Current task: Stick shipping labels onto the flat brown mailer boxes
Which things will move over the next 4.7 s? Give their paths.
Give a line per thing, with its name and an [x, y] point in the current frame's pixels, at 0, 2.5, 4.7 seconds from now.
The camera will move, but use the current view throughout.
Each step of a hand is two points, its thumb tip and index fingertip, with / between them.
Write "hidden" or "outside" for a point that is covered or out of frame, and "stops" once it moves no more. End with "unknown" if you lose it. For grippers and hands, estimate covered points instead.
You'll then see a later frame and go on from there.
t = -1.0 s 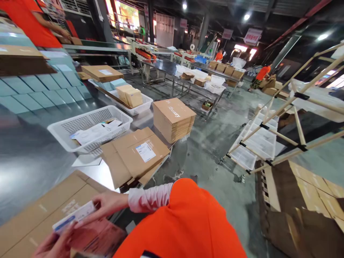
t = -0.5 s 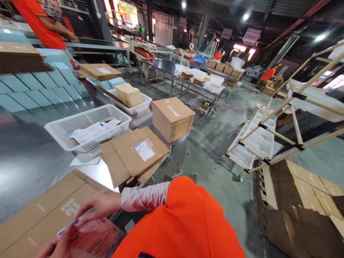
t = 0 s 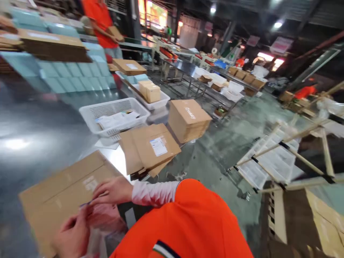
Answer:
strip of shipping labels: [99, 219] [45, 217] hidden
flat brown mailer box: [67, 197] [131, 147] hidden
flat brown mailer box: hidden [78, 188] [140, 144]
right hand: [90, 206]/[94, 203] [149, 141]/[155, 134] [152, 142]/[157, 135]

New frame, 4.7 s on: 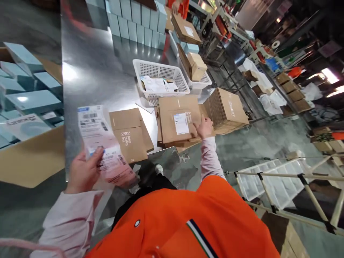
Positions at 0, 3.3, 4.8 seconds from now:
strip of shipping labels: hidden [51, 151] [130, 182]
flat brown mailer box: [127, 135] [116, 115] [179, 120]
right hand: [192, 121]/[196, 116] [148, 121]/[149, 118] [104, 144]/[102, 132]

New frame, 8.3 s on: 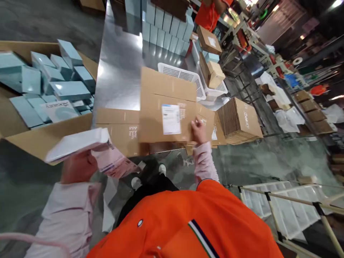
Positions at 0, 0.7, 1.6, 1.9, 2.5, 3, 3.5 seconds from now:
strip of shipping labels: hidden [124, 162] hidden hidden [85, 130] [123, 162] [116, 172]
flat brown mailer box: [168, 108] [199, 123] [199, 123] [199, 123] [199, 123] hidden hidden
flat brown mailer box: [119, 130] [119, 130] [119, 130] [123, 134] [165, 109] [191, 124] [191, 124]
right hand: [189, 122]/[192, 117] [121, 160]/[124, 152] [115, 141]/[117, 128] [141, 151]/[143, 146] [189, 127]/[189, 123] [121, 164]/[123, 162] [111, 159]/[114, 157]

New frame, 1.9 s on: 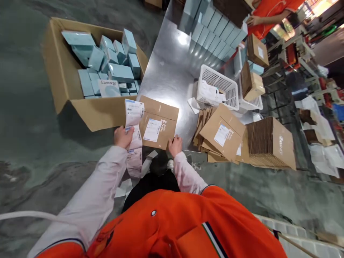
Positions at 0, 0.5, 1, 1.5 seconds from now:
strip of shipping labels: hidden [136, 113] [158, 150] [146, 156]
flat brown mailer box: [156, 123] [201, 111] [221, 132] [221, 132]
right hand: [166, 143]/[169, 139] [221, 135]/[221, 130] [156, 151]/[155, 149] [146, 143]/[147, 142]

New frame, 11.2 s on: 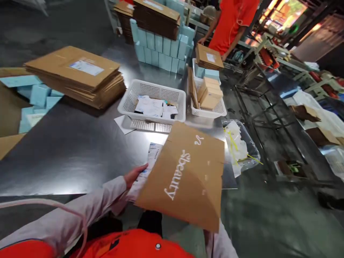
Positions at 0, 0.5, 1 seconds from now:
strip of shipping labels: [146, 171] [49, 195] outside

